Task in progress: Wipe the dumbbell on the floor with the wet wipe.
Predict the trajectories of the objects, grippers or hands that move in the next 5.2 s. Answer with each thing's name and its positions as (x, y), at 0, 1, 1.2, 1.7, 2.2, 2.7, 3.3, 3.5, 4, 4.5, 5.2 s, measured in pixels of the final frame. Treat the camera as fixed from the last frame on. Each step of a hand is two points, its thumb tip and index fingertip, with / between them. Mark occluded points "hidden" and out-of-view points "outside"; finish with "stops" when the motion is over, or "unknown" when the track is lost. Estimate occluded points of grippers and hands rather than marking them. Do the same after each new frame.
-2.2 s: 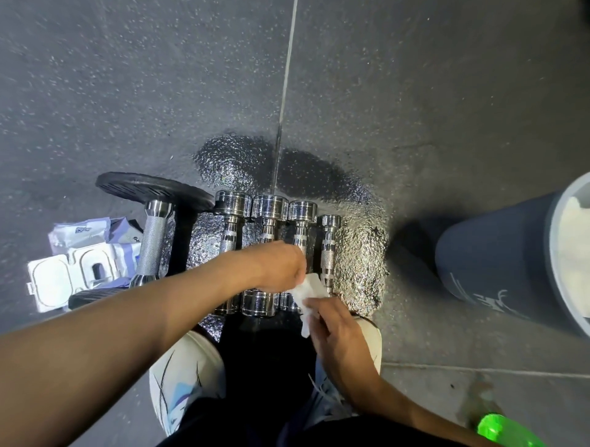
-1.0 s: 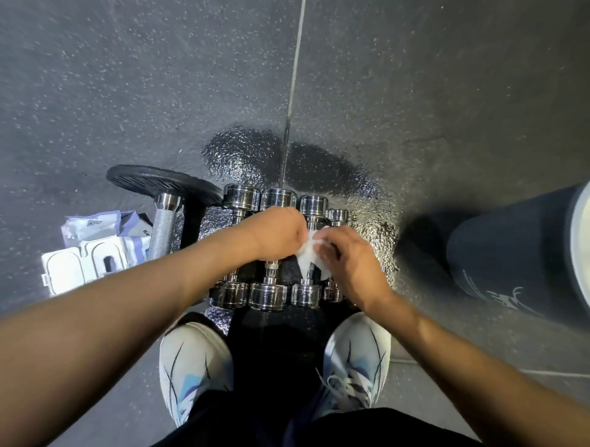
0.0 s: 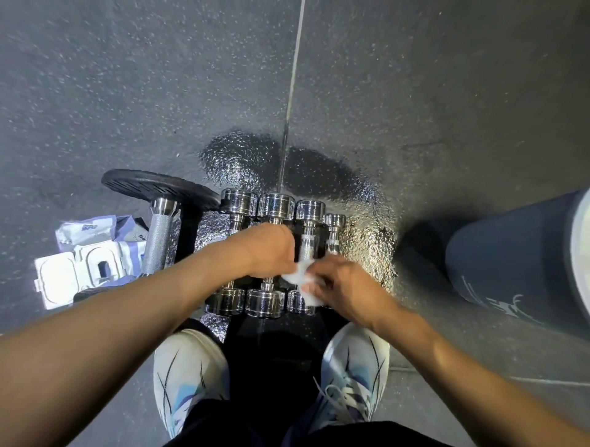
white wet wipe: (303, 280) (302, 252) (304, 243) (301, 256) (301, 266) (304, 244) (302, 245) (304, 241) (303, 249) (298, 253) (297, 247)
left hand: (295, 265)/(282, 269) (310, 292)/(317, 275) (308, 291)/(311, 284) (304, 294)/(310, 284) (306, 302)/(309, 289) (305, 303)/(311, 293) (309, 302)/(312, 293) (315, 303)/(316, 297) (309, 311)/(308, 313) (313, 304)/(314, 298) (315, 300)/(313, 286)
right hand: (306, 284)/(306, 284) (318, 274)/(296, 258) (318, 265)/(296, 245) (319, 279)/(297, 261) (315, 272)/(294, 262) (313, 239)/(292, 230) (310, 255)/(292, 230) (308, 256)/(298, 231) (313, 292)/(300, 271) (296, 276)/(300, 282) (294, 274)/(295, 278)

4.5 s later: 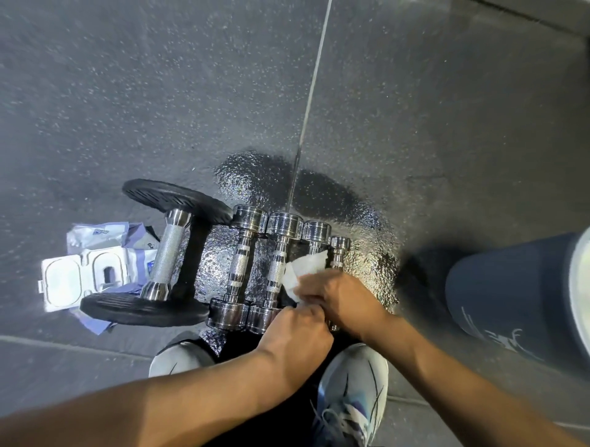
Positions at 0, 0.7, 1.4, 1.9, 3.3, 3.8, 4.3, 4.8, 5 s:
white wet wipe: (302, 272) (303, 266) (304, 260) (300, 260) (300, 269) (306, 261) (303, 268) stops
left hand: (316, 324)/(316, 318) (318, 320)/(316, 306) (282, 342)/(287, 335) (303, 312)/(306, 305) (281, 340)/(294, 323) (296, 314)/(316, 291) (298, 315)/(319, 291) stops
right hand: (300, 295)/(303, 301) (298, 293)/(298, 297) (312, 288)/(305, 298) (320, 272)/(309, 279) (308, 280)/(299, 286) (323, 267)/(302, 261) (309, 287)/(296, 274) (306, 286)/(296, 277) (310, 297)/(295, 283)

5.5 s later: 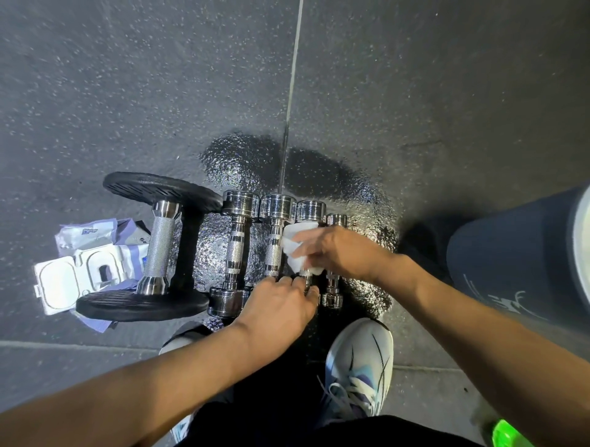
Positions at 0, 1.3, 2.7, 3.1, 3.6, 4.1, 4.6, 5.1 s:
white wet wipe: (299, 245) (306, 210) (310, 210) (304, 228) (307, 191) (308, 185) (317, 200) (311, 190)
left hand: (302, 295)/(317, 271) (299, 297)/(316, 271) (292, 298)/(313, 276) (299, 298)/(311, 280) (299, 298)/(315, 274) (291, 302)/(313, 277) stops
right hand: (305, 262)/(293, 257) (301, 219)/(304, 197) (329, 220)/(328, 211) (318, 246)/(314, 237) (326, 213)/(313, 201) (324, 202)/(313, 196) (316, 213)/(322, 206) (306, 193)/(310, 191)

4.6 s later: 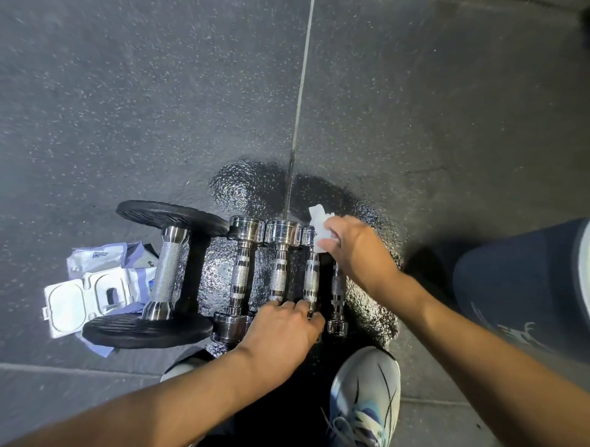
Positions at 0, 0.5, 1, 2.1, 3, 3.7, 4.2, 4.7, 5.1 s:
white wet wipe: (322, 226) (316, 216) (329, 215) (328, 251) (320, 238) (320, 238) (317, 223) (308, 233) (297, 278)
right hand: (321, 239)/(326, 232) (311, 219)/(314, 217) (334, 211)/(334, 214) (331, 253)/(333, 254) (313, 235)/(325, 231) (308, 239)/(318, 227) (310, 220)/(316, 218) (313, 254)/(307, 240) (319, 314)/(301, 297)

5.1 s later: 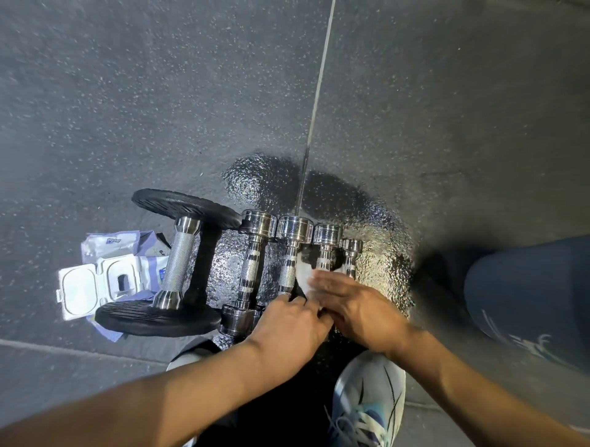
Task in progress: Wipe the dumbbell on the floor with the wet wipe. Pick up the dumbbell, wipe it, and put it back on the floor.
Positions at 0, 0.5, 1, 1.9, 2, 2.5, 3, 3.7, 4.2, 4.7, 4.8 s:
white wet wipe: (306, 276) (306, 270) (309, 262) (341, 262) (342, 263) (338, 252) (361, 272) (311, 221) (282, 232) (276, 230) (275, 223)
smallest chrome dumbbell: (348, 281) (348, 281) (348, 281) (348, 281) (348, 281) (348, 281) (348, 281) (348, 281) (349, 282) (359, 274) (366, 252)
left hand: (317, 321)/(323, 305) (313, 320)/(325, 303) (311, 319)/(326, 301) (347, 273)/(323, 256) (338, 249)/(319, 236) (307, 224)/(310, 238) (316, 222)/(319, 231) (288, 201)/(333, 215) (263, 187)/(311, 194) (267, 200)/(309, 193) (264, 195)/(306, 185)
right hand: (326, 312)/(310, 295) (337, 295)/(313, 274) (333, 282)/(311, 263) (365, 257)/(354, 247) (364, 251)/(351, 243) (361, 240)/(352, 247) (358, 218)/(355, 263) (290, 276)/(297, 253) (349, 276)/(356, 285) (349, 264)/(359, 275) (357, 244)/(372, 260)

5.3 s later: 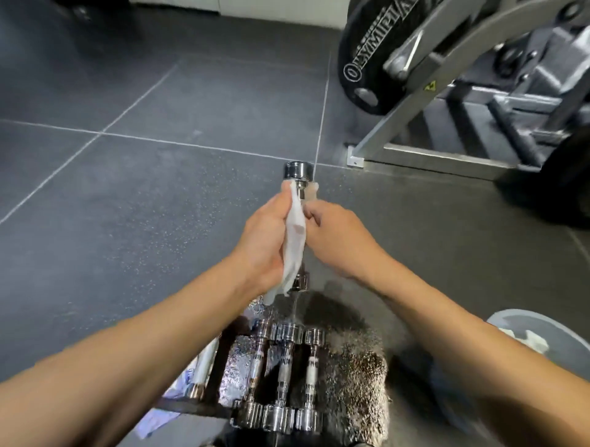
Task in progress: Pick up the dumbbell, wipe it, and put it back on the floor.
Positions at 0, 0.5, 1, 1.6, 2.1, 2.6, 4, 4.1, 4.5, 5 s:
white wet wipe: (293, 240) (326, 195) (281, 219) (304, 218) (290, 208) (290, 202) (290, 208) (288, 214) (290, 208) (279, 200)
smallest chrome dumbbell: (299, 226) (337, 156) (260, 182) (289, 184) (265, 205) (274, 186) (264, 190) (262, 193) (262, 188) (256, 187)
left hand: (290, 188)/(313, 194) (368, 93)/(354, 127) (228, 106)/(254, 146) (297, 130)/(264, 180) (272, 155)/(250, 198) (285, 128)/(251, 176) (294, 150)/(261, 183) (290, 152)/(257, 194) (282, 135)/(244, 175) (265, 129)/(225, 166)
right hand: (296, 214)/(305, 233) (332, 171)/(314, 183) (326, 219)/(317, 252) (326, 225)/(327, 254) (297, 268)/(347, 267) (302, 241)/(335, 282) (293, 274)/(333, 261) (280, 273)/(318, 272) (289, 250)/(317, 282) (287, 255)/(333, 277)

